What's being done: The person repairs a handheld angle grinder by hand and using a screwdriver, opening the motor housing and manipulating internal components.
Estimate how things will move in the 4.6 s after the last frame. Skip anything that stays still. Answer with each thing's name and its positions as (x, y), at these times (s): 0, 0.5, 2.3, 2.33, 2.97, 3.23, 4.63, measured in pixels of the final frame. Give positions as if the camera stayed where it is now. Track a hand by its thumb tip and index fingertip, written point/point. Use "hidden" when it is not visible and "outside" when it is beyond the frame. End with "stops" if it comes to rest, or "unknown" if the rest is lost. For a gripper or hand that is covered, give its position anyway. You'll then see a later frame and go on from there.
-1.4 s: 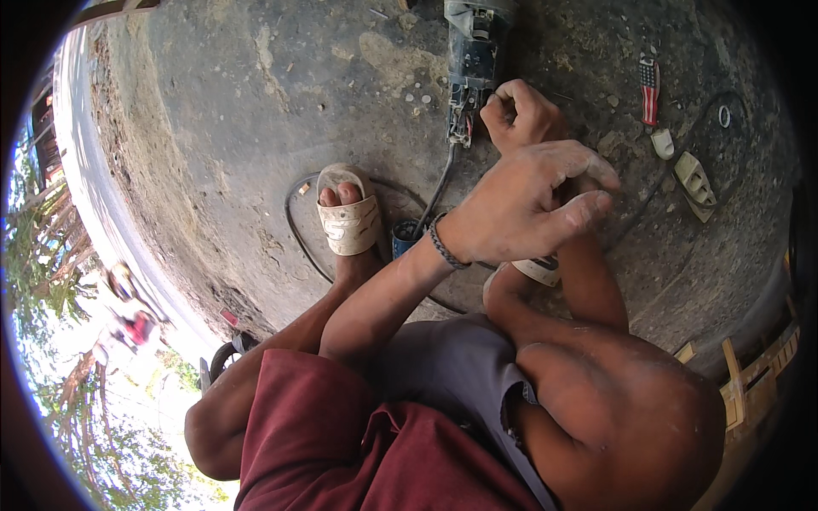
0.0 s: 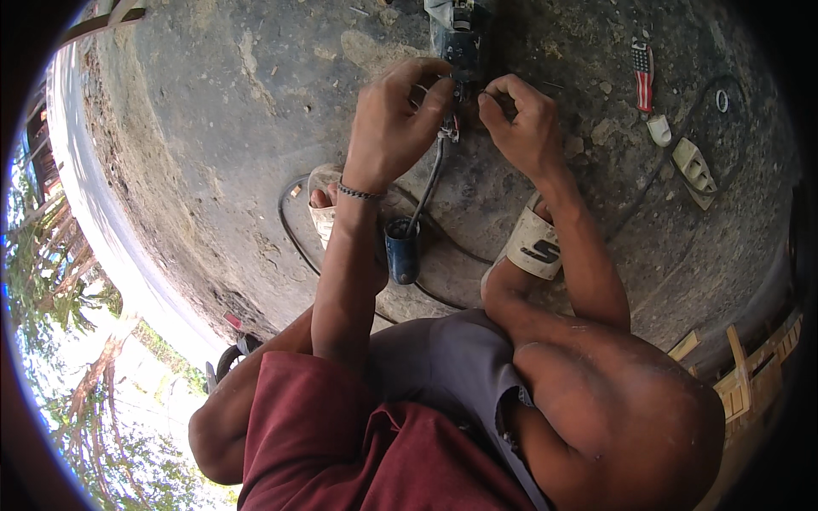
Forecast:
left hand: (451, 85)/(443, 70) (490, 112)/(482, 104) (504, 143)/(504, 105) (505, 140)/(504, 107) (491, 129)/(481, 126) (476, 113)/(469, 122) (474, 109)/(467, 103)
right hand: (483, 101)/(489, 96) (510, 120)/(514, 111) (519, 131)/(509, 128) (519, 132)/(509, 128) (505, 134)/(504, 129) (535, 121)/(527, 120) (488, 106)/(491, 101)

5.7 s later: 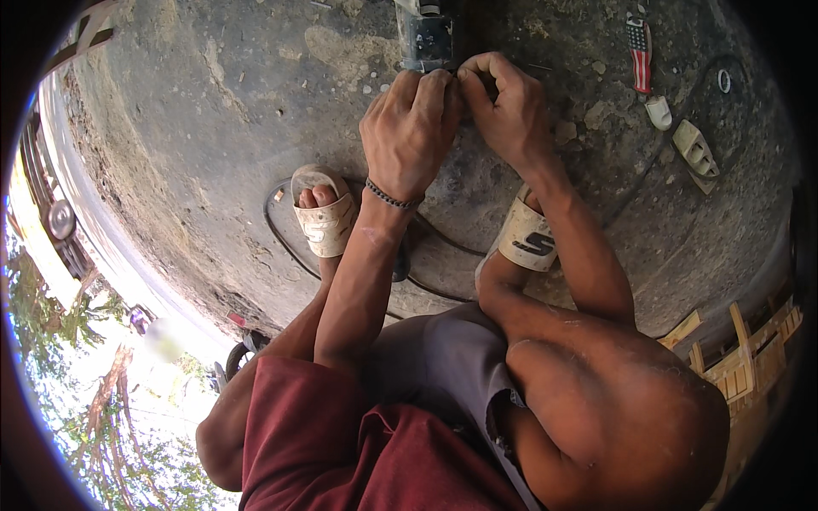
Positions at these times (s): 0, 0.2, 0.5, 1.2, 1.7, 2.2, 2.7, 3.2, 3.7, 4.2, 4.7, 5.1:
right hand: (464, 74)/(467, 71) (464, 74)/(467, 71) (462, 73)/(465, 72) (462, 74)/(463, 75) (462, 78)/(462, 76) (462, 77)/(459, 78) (464, 74)/(456, 86) (472, 75)/(457, 85) (477, 77)/(460, 81) (465, 78)/(451, 78) stops

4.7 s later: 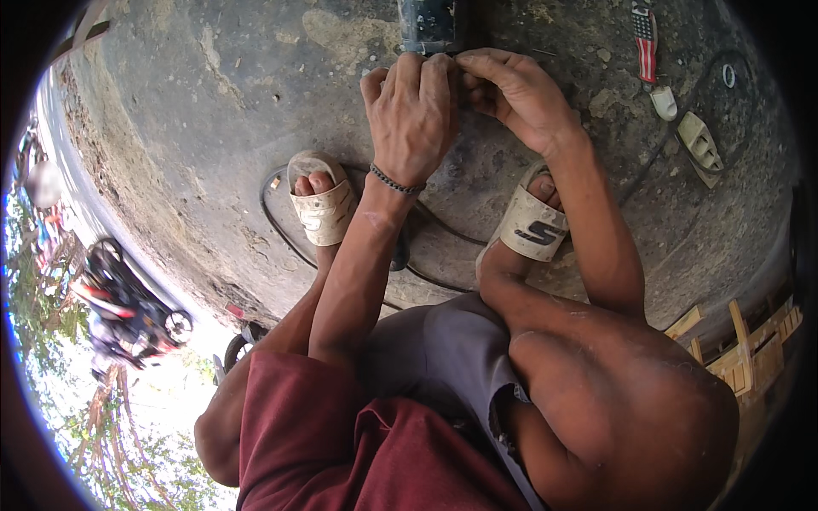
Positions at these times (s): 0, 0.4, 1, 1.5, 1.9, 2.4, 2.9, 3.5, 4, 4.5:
left hand: (444, 79)/(448, 63) (444, 80)/(447, 62) (444, 82)/(450, 63) (450, 82)/(450, 66) (452, 85)/(451, 72) (448, 70)/(456, 47) (467, 54)/(468, 47) (467, 48)/(468, 45) (445, 78)/(455, 57) (442, 99)/(451, 80)

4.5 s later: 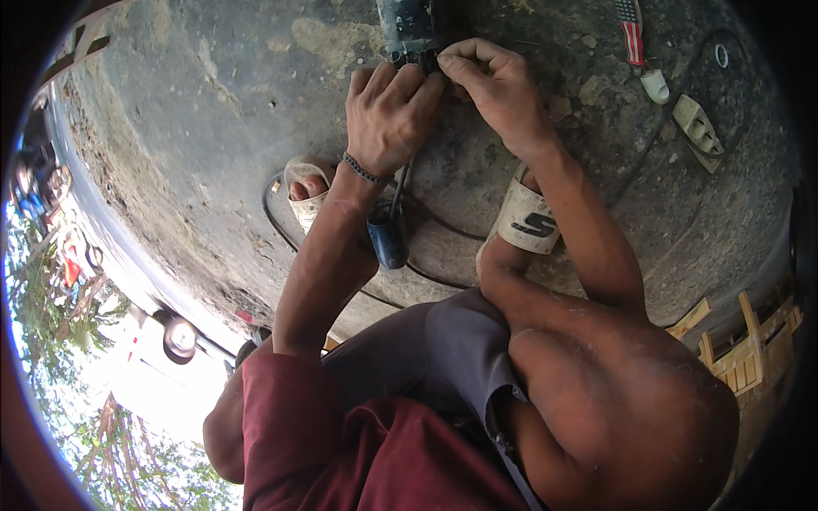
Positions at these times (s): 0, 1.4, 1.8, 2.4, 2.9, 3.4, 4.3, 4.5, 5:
left hand: (431, 96)/(438, 77) (444, 72)/(445, 59) (458, 67)/(467, 57) (444, 47)/(454, 55) (442, 54)/(459, 58) (438, 65)/(459, 67) (411, 100)/(423, 109) (349, 97)/(370, 108) outside
right hand: (445, 61)/(439, 63) (452, 63)/(452, 54) (463, 69)/(457, 53) (486, 68)/(478, 51) (502, 75)/(496, 57) (501, 71)/(497, 53) (457, 59)/(463, 54) (438, 56)/(448, 58) (431, 55)/(447, 60)

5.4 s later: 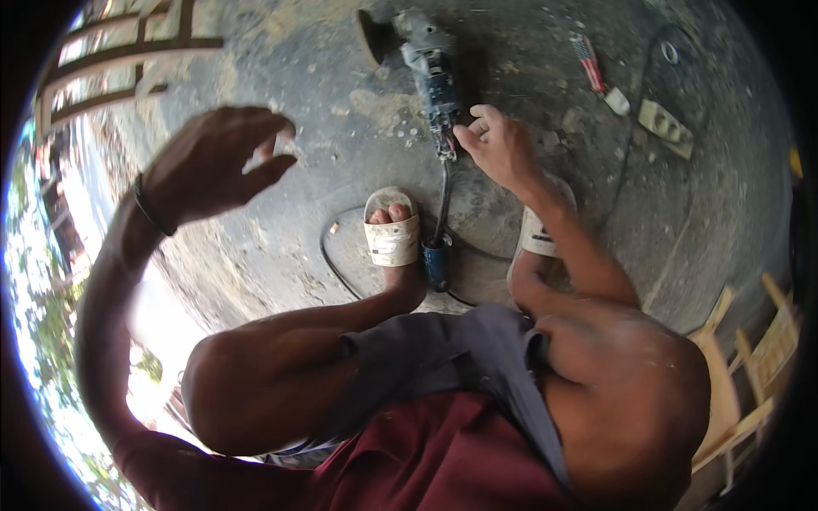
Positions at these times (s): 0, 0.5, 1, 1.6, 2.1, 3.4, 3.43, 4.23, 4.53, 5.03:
left hand: (290, 154)/(292, 132) (453, 111)/(471, 102) (457, 111)/(469, 108) (452, 110)/(458, 103) (433, 111)/(459, 108) (440, 105)/(468, 92) (441, 106)/(468, 92) (452, 112)/(468, 102) (448, 114)/(468, 102) (446, 117)/(470, 100)
right hand: (466, 128)/(472, 120) (564, 181)/(571, 173) (472, 130)/(475, 121) (453, 119)/(455, 114) (458, 116)/(452, 118) (457, 125)/(464, 119) stops

